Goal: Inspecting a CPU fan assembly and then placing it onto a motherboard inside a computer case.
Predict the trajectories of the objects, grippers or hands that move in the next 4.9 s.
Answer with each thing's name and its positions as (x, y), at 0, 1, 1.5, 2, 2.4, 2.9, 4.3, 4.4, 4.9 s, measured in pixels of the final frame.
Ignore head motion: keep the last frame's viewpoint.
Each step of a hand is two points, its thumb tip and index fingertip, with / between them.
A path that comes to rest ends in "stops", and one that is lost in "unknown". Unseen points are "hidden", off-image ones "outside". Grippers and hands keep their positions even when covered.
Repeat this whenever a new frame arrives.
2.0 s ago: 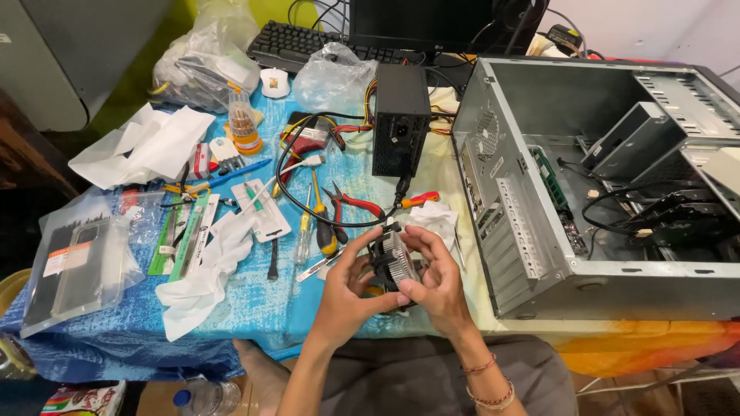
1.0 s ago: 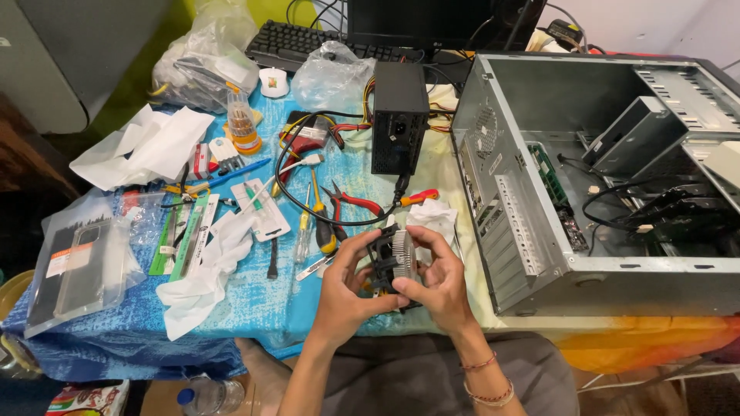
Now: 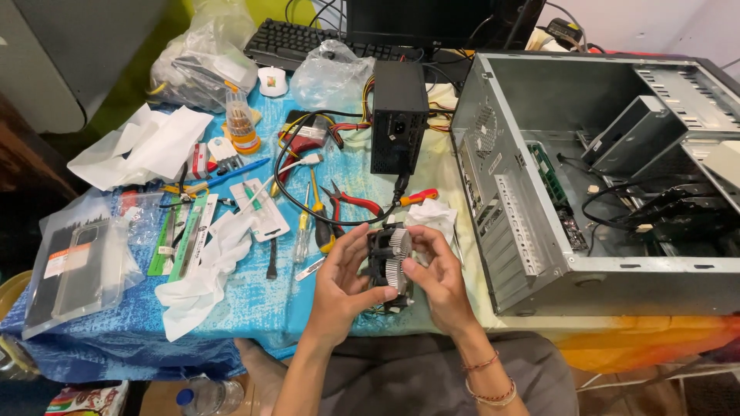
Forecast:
CPU cooler with black fan and round finned heatsink: (390, 263) (383, 265) (382, 269) (383, 264) (389, 274) (398, 272) (419, 371) (422, 396) outside
left hand: (396, 289)/(369, 228) (389, 279)/(381, 244) (389, 279)/(381, 256) (384, 271)/(379, 248) (397, 285)/(389, 265) (402, 278)/(398, 265) (400, 329)/(405, 313) (396, 348)/(416, 330) outside
right hand: (407, 260)/(407, 231) (404, 270)/(406, 240) (402, 275)/(400, 249) (405, 268)/(398, 255) (407, 279)/(399, 238) (414, 276)/(408, 254) (478, 396)/(462, 340) outside/(474, 375) outside

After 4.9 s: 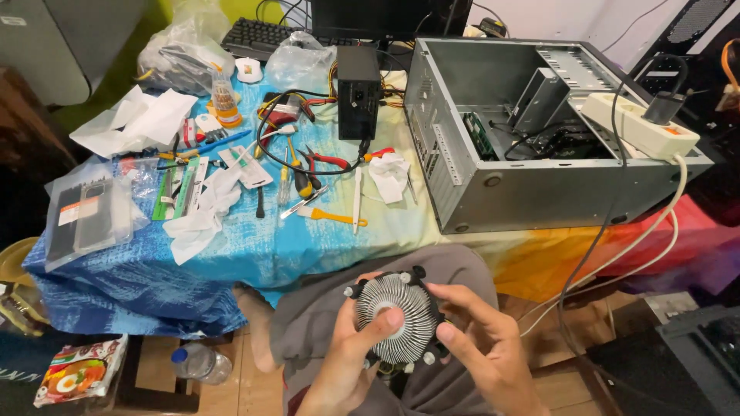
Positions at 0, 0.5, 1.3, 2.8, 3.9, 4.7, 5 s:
CPU cooler with black fan and round finned heatsink: (395, 319) (431, 363) (445, 384) (456, 380) (453, 375) (445, 375) (451, 383)
left hand: (397, 311)/(386, 279) (421, 366)/(416, 317) outside/(417, 328) (439, 406)/(440, 351) (431, 394)/(428, 329) outside/(429, 338) outside/(430, 331)
right hand: (440, 324)/(428, 290) (460, 346)/(448, 335) (487, 374)/(470, 313) (499, 411)/(478, 352) (500, 380)/(473, 341) (486, 409)/(464, 356) outside/(492, 313)

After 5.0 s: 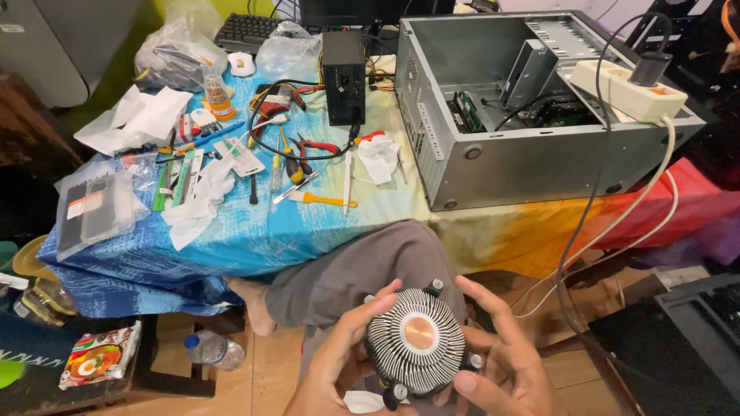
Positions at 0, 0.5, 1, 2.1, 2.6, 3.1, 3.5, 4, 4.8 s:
CPU cooler with black fan and round finned heatsink: (416, 341) (409, 365) (413, 357) (414, 364) (408, 355) (431, 348) (433, 356) (433, 356) (445, 363)
left hand: (406, 398)/(397, 294) (415, 381)/(388, 280) (414, 376)/(385, 281) (403, 371)/(398, 322) (424, 372)/(406, 319) (387, 352)/(397, 324) (397, 358)/(400, 339) (404, 369)/(399, 330) (393, 364)/(406, 349)
right hand: (454, 371)/(464, 279) (439, 380)/(445, 301) (444, 358)/(440, 297) (440, 398)/(435, 326) (435, 369)/(425, 338) (450, 375)/(454, 337) (452, 381)/(456, 344) (453, 375)/(453, 344) (475, 341)/(444, 321)

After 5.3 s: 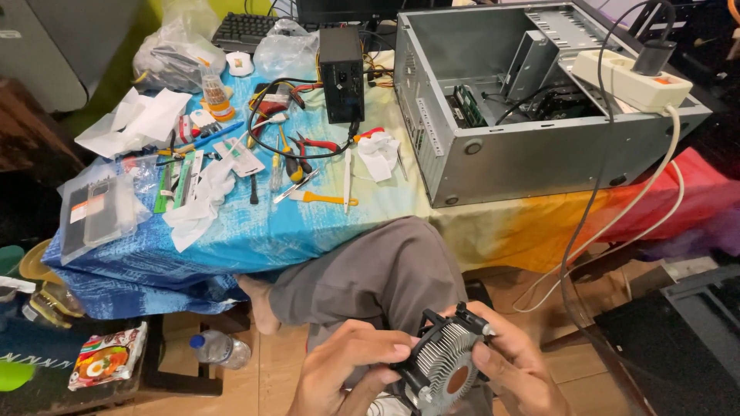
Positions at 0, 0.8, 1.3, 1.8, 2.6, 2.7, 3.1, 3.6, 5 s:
CPU cooler with black fan and round finned heatsink: (442, 363) (428, 335) (422, 322) (429, 334) (429, 338) (430, 338) (429, 337) (429, 339) (421, 336)
left hand: (392, 362)/(405, 346) (415, 349)/(405, 304) (382, 334)/(391, 315) (388, 346)/(389, 320) (386, 337)/(380, 302) (385, 340)/(379, 296) (384, 344)/(374, 290) (391, 343)/(378, 293) (386, 339)/(379, 290)
right hand: (473, 340)/(439, 317) (459, 330)/(447, 304) (472, 326)/(450, 280) (466, 327)/(448, 289) (470, 343)/(460, 309) (470, 343)/(461, 310) (470, 345)/(461, 310) (468, 345)/(459, 310) (460, 355)/(450, 305)

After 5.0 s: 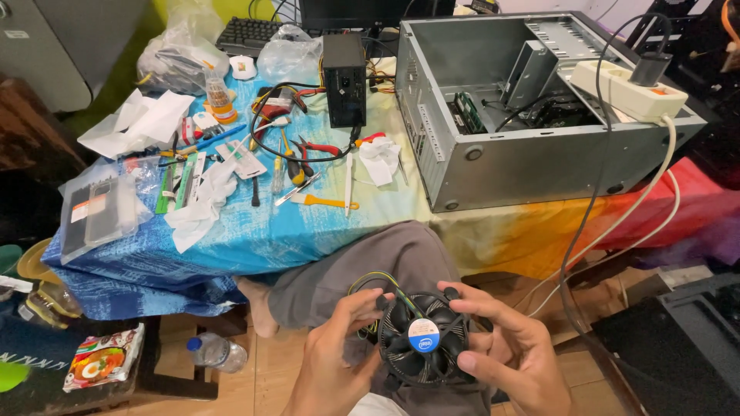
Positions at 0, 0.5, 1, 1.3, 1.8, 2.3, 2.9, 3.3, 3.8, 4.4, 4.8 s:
CPU cooler with black fan and round finned heatsink: (422, 337) (422, 338) (425, 324) (412, 332) (409, 335) (408, 334) (400, 339) (402, 340) (404, 342) (399, 332) (399, 331)
left hand: (388, 340)/(381, 291) (381, 340)/(381, 285) (361, 377)/(382, 283) (402, 344)/(385, 278) (408, 366)/(390, 296) (407, 366)/(388, 294) (402, 364)/(378, 302) (405, 367)/(383, 305) (407, 373)/(379, 308) (406, 368)/(377, 312) (407, 362)/(384, 313)
right hand: (461, 356)/(451, 307) (458, 353)/(448, 307) (459, 347)/(456, 300) (449, 363)/(452, 302) (452, 350)/(456, 284) (450, 349)/(453, 277) (451, 332)/(438, 307) (457, 323)/(450, 320) (462, 325)/(451, 317) (438, 346)/(435, 306) (446, 331)/(433, 298)

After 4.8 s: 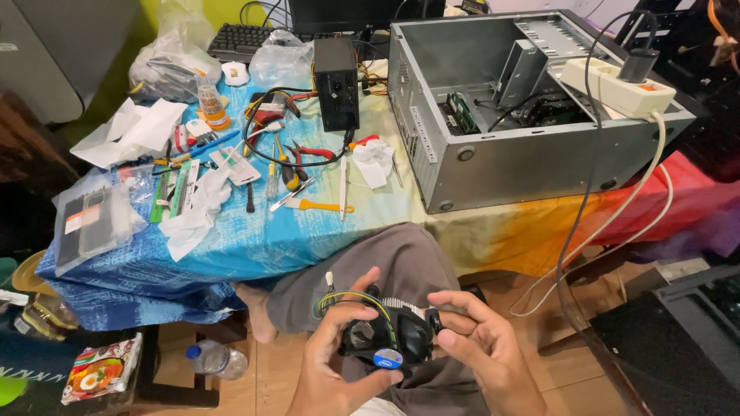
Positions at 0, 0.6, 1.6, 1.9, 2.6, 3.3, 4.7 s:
left hand: (402, 366)/(378, 317) (408, 372)/(374, 284) (409, 370)/(386, 301) (409, 373)/(383, 299) (416, 367)/(394, 302) (415, 368)/(391, 313) (414, 366)/(391, 315)
right hand: (441, 333)/(428, 301) (437, 340)/(432, 301) (440, 335)/(434, 323) (439, 338)/(435, 328) (437, 334)/(459, 339) (440, 323)/(429, 289) (438, 324)/(432, 315)

